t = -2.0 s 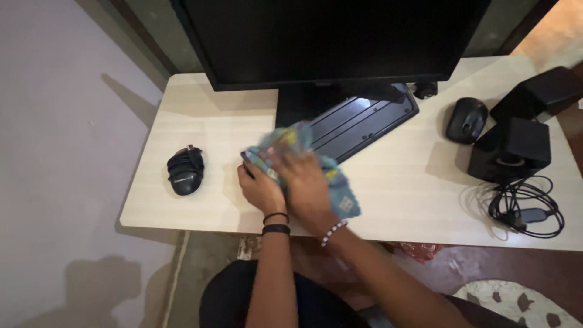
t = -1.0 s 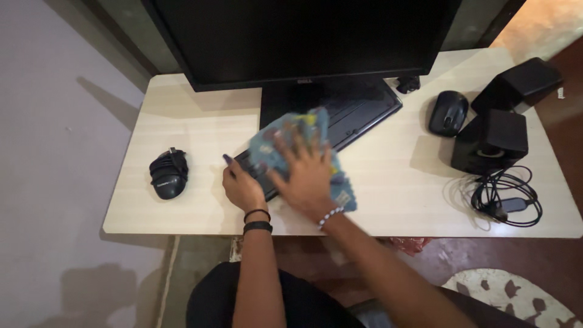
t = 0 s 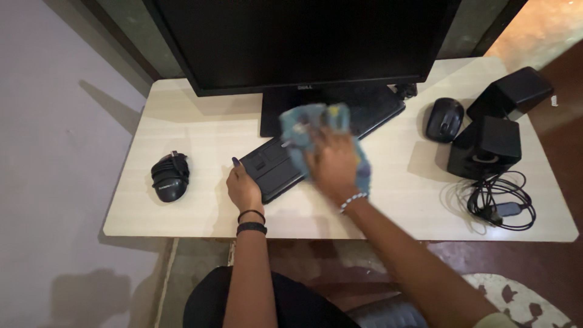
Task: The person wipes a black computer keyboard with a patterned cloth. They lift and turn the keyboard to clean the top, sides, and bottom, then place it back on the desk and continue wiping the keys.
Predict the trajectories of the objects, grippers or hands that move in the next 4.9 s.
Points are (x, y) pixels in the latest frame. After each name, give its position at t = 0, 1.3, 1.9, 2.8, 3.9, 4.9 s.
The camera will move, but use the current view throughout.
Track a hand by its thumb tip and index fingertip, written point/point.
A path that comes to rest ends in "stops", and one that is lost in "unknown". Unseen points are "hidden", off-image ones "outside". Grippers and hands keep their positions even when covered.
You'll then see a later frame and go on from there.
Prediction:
black computer keyboard: (321, 142) (333, 138) (328, 141) (327, 137) (321, 145) (330, 153)
blue patterned cloth: (321, 141) (280, 177) (334, 138) (371, 126) (348, 122) (317, 165)
left hand: (239, 164)/(249, 167) (244, 164)/(252, 163) (252, 158)/(253, 164) (245, 157)/(253, 158) (230, 161)/(237, 156) (231, 160)/(235, 160)
right hand: (306, 150)/(309, 126) (270, 195)/(264, 170) (316, 160)/(327, 129) (370, 137)/(379, 107) (341, 132)/(336, 97) (309, 149)/(307, 122)

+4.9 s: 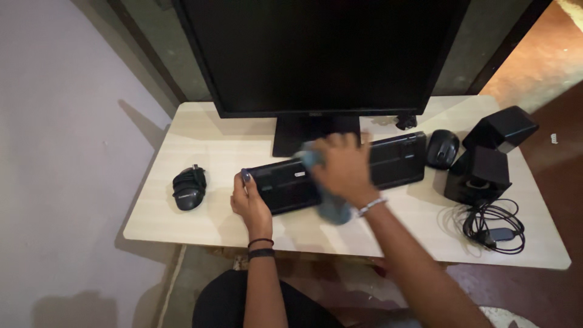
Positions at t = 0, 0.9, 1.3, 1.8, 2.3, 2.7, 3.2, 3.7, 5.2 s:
black computer keyboard: (335, 173) (324, 187) (323, 190) (325, 195) (327, 195) (325, 194) (325, 194) (325, 195) (324, 200)
blue patterned cloth: (323, 182) (274, 178) (287, 196) (279, 201) (295, 207) (319, 208) (292, 202) (292, 201) (326, 177)
left hand: (248, 173)/(251, 174) (226, 184)/(234, 181) (240, 185)/(226, 181) (251, 185)/(242, 184) (276, 184)/(250, 176) (306, 176)/(295, 159) (256, 192)/(244, 185) (258, 188)/(250, 181) (296, 184)/(290, 174)
right hand: (316, 168)/(316, 144) (292, 192)/(272, 173) (285, 204)/(268, 190) (294, 219)/(274, 199) (295, 208)/(283, 187) (337, 174)/(329, 167) (406, 191)/(409, 181) (409, 187)/(412, 172) (341, 139)/(343, 131)

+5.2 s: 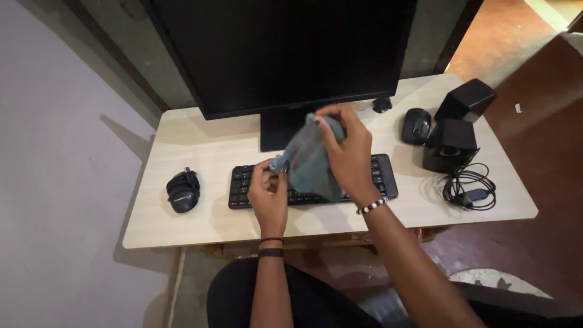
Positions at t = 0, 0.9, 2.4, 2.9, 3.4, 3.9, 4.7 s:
black computer keyboard: (312, 182) (314, 176) (313, 168) (316, 168) (314, 168) (315, 168) (309, 168)
blue patterned cloth: (312, 159) (306, 169) (266, 175) (345, 142) (271, 175) (321, 177) (274, 168)
left hand: (285, 171)/(278, 162) (276, 191)/(239, 182) (272, 176)/(238, 183) (265, 177)/(236, 187) (258, 175)/(231, 187) (259, 177)/(232, 186) (239, 170)/(240, 190)
right hand: (320, 121)/(321, 114) (298, 188)/(307, 160) (273, 196)/(271, 178) (351, 149)/(355, 130) (267, 211)/(265, 192) (326, 187)/(318, 184) (252, 202)/(249, 176)

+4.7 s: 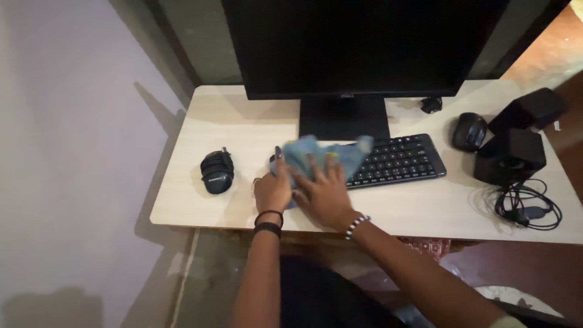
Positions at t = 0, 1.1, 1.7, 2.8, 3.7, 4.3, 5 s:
blue patterned cloth: (321, 162) (442, 148) (383, 148) (415, 140) (349, 177) (372, 185) (353, 180)
left hand: (281, 159)/(275, 180) (350, 182)/(319, 156) (332, 171)/(303, 158) (336, 171)/(304, 160) (325, 158)/(327, 153) (356, 204)/(352, 168) (327, 175)/(332, 177)
right hand: (294, 195)/(292, 167) (421, 155)/(421, 143) (364, 169)/(368, 148) (405, 152)/(401, 140) (366, 161)/(375, 138) (390, 151)/(389, 159) (397, 140)/(397, 148)

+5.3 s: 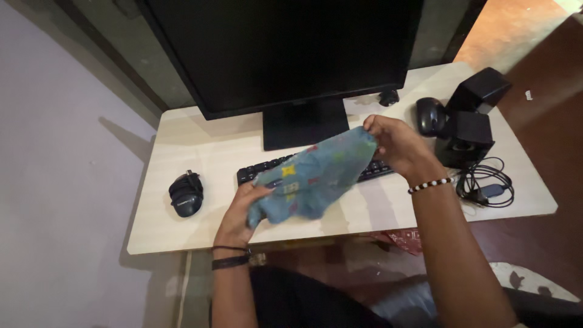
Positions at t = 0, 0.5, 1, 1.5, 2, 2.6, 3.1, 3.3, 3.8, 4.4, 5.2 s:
blue patterned cloth: (312, 176) (311, 163) (272, 174) (319, 157) (308, 160) (307, 166) (339, 152) (320, 160) (274, 180) (295, 168) (306, 131)
left hand: (264, 187)/(264, 184) (315, 182)/(302, 159) (270, 189)/(255, 172) (317, 185)/(315, 159) (293, 187)/(302, 179) (310, 197)/(301, 170) (340, 187)/(325, 154) (320, 193)/(307, 166) (278, 212)/(263, 185) (306, 193)/(294, 167) (279, 139)/(282, 146)
right hand: (371, 129)/(370, 129) (315, 174)/(318, 146) (272, 194)/(267, 170) (342, 165)/(331, 146) (308, 189)/(314, 162) (320, 197)/(316, 164) (343, 180)/(350, 148) (315, 197)/(327, 155) (290, 208)/(278, 185) (321, 193)/(305, 170) (351, 138)/(288, 131)

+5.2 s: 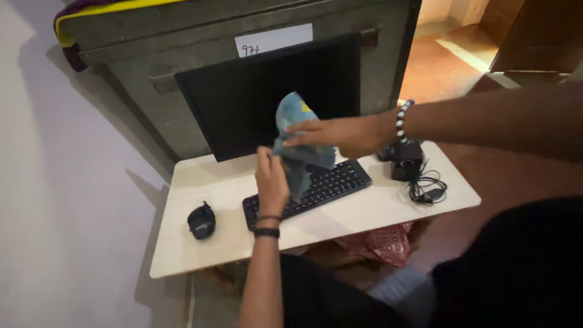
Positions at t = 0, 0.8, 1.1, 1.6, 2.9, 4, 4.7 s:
blue patterned cloth: (301, 144) (320, 176) (335, 207) (315, 180) (346, 151) (285, 170) (264, 169)
left hand: (274, 152)/(278, 159) (291, 177)/(288, 172) (323, 225)/(316, 224) (308, 198)/(298, 176) (337, 172)/(334, 151) (299, 182)/(278, 162) (264, 177)/(251, 162)
right hand: (346, 149)/(283, 146) (351, 156)/(338, 151) (376, 195)/(360, 190) (316, 193)/(326, 164) (355, 163)/(359, 141) (309, 181)/(298, 161) (274, 178)/(266, 161)

